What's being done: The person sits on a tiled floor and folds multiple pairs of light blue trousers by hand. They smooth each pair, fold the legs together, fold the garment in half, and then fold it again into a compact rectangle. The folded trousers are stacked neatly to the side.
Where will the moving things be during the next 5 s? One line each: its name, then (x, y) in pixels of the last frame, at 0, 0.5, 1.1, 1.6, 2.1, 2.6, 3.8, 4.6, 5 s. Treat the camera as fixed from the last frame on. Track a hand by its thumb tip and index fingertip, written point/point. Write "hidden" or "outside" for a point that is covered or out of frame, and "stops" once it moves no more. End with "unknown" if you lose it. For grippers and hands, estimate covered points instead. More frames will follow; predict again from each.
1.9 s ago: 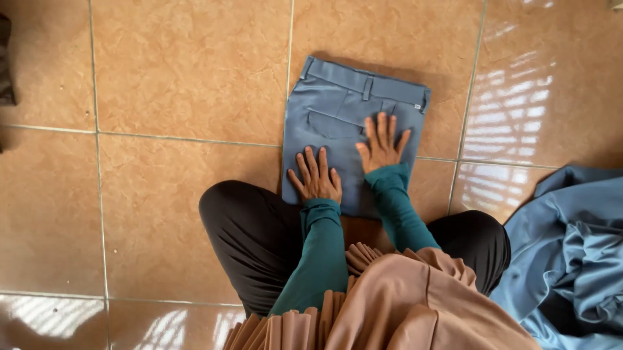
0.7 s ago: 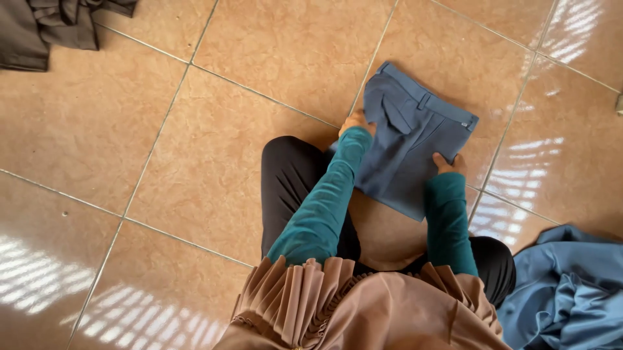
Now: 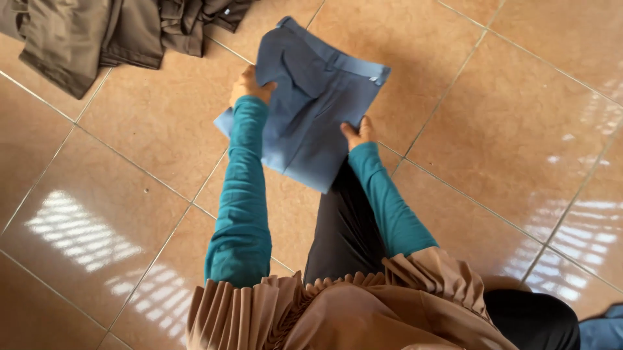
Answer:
light blue trousers: (304, 105) (278, 121) (281, 116) stops
left hand: (274, 84)/(258, 73) (317, 119)/(304, 103) (319, 123)/(306, 105) (320, 124)/(307, 106) (322, 121)/(307, 102) (369, 120)/(366, 92) outside outside outside
right hand: (343, 123)/(351, 115) (331, 111)/(332, 95) (319, 118)/(315, 97) (321, 118)/(316, 97) (324, 118)/(319, 97) (372, 117)/(383, 95) outside outside outside

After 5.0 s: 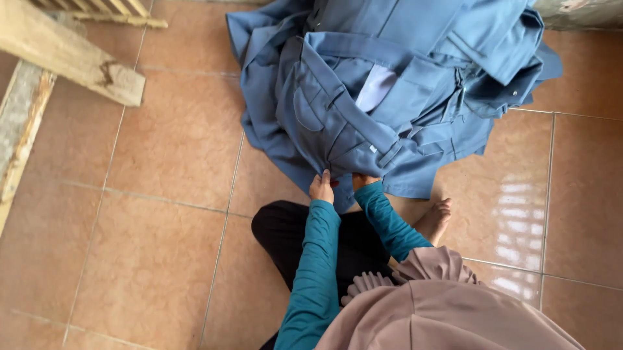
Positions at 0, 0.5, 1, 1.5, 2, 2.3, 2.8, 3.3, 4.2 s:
light blue trousers: (355, 107) (357, 133) (339, 141) (296, 173) (296, 172) (244, 198) (211, 272) (198, 286) (184, 307)
left hand: (326, 171)/(328, 177) (324, 199)/(315, 174) (342, 214)/(334, 202) (225, 245)/(214, 244) (194, 226)/(184, 243) (131, 297)/(142, 303) outside outside (225, 346)/(191, 336)
right hand: (362, 169)/(357, 175) (376, 179)/(379, 175) (367, 168)/(380, 166) (228, 237)/(217, 220) (253, 234)/(249, 216) (252, 232)/(244, 222) (246, 295)/(225, 304) (237, 271)/(231, 270) (243, 286)/(230, 281)

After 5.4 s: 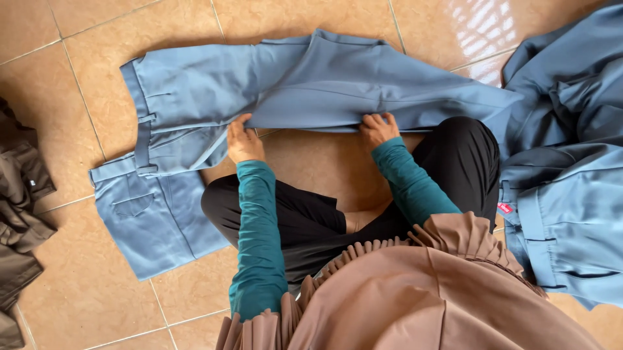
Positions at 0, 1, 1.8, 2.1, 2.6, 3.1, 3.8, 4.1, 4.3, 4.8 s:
light blue trousers: (321, 89) (274, 106) (262, 92) (258, 106) (261, 106) (259, 111) (261, 111) (263, 110) (275, 105) (361, 92)
left hand: (246, 130)/(248, 117) (272, 124)/(283, 128) (234, 121)/(243, 125) (250, 141)/(254, 155) (271, 138)/(287, 149) (262, 142)/(250, 133) (253, 139)/(242, 131) (273, 130)/(268, 117) (288, 124)/(281, 110) (403, 109)/(399, 90)
right hand: (359, 131)/(364, 129) (350, 132)/(348, 136) (385, 108)/(382, 111) (400, 110)/(391, 111) (375, 105)/(387, 88) (385, 111)/(387, 107) (374, 113)/(403, 98) (376, 116)/(387, 109) (402, 102)/(405, 85) (538, 69)/(531, 41)

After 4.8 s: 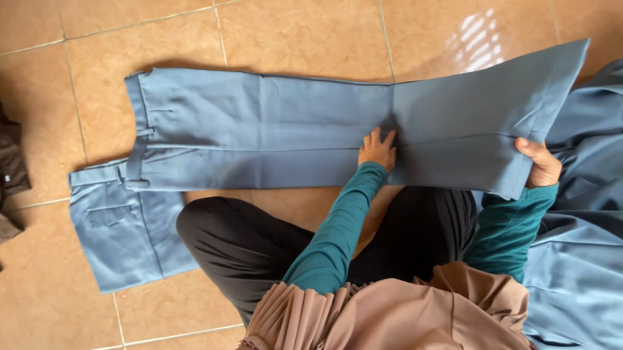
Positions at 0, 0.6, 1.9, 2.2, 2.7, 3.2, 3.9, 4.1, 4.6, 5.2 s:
light blue trousers: (355, 131) (294, 124) (338, 131) (306, 141) (300, 135) (324, 134) (322, 139) (320, 143) (273, 173) (314, 130)
left hand: (395, 150)/(393, 131) (302, 122)/(315, 122) (354, 202)/(350, 166) (366, 196)/(355, 187) (346, 212)/(349, 205) (287, 160)/(281, 155) (284, 171)/(264, 167) (283, 175)/(270, 173) (239, 198)/(218, 187) (328, 164)/(325, 149)
right hand: (518, 141)/(515, 113) (330, 133)/(339, 103) (457, 143)/(467, 136) (345, 139)/(351, 124) (336, 176)/(333, 157) (361, 172)/(357, 148) (352, 174)/(360, 150) (330, 217)/(342, 173) (337, 197)/(326, 182) (363, 168)/(377, 153)

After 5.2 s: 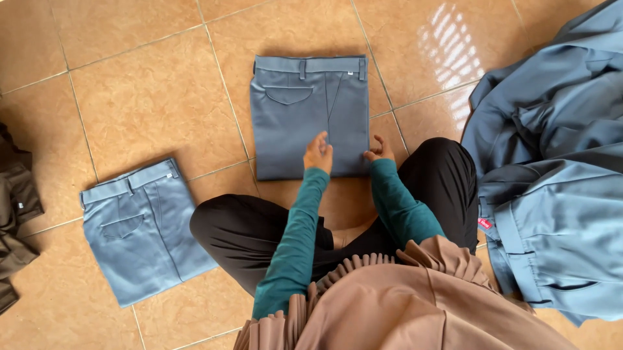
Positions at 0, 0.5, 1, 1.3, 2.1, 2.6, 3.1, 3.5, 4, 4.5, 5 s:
light blue trousers: (311, 117) (308, 114) (311, 115) (312, 114) (312, 116) (312, 119) (300, 125) (290, 136) (91, 210) (154, 233) (140, 235)
left hand: (328, 147)/(323, 134) (262, 164)/(259, 148) (258, 167)/(256, 163) (260, 163)/(259, 163) (261, 168)/(262, 169) (340, 176)/(341, 189) (319, 176)/(313, 181) (269, 188)/(264, 193) (84, 285)/(75, 287) (202, 273)/(192, 276) (183, 275)/(155, 294)
right hand: (362, 151)/(373, 135) (360, 159)/(365, 157) (369, 167)/(375, 161) (367, 170)/(372, 163) (363, 149)/(372, 151) (362, 161)/(372, 154) (345, 141)/(354, 137) (356, 89)/(359, 87) (94, 126)/(83, 111) (176, 183)/(184, 164) (164, 177)/(143, 158)

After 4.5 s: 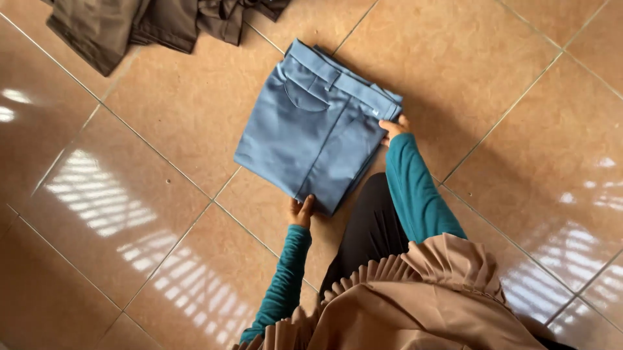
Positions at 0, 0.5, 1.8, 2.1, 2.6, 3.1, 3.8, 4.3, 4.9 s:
left hand: (311, 194)/(299, 184) (320, 195)/(294, 184) (360, 121)/(346, 102) (365, 120)/(352, 100) (427, 133)/(422, 108) (538, 226)/(553, 203) outside outside (577, 292)/(597, 282)
right hand: (377, 119)/(395, 110) (392, 115)/(411, 91) (363, 117)/(369, 92) (368, 116)/(376, 90) (429, 128)/(450, 107) (540, 222)/(579, 221) outside outside outside

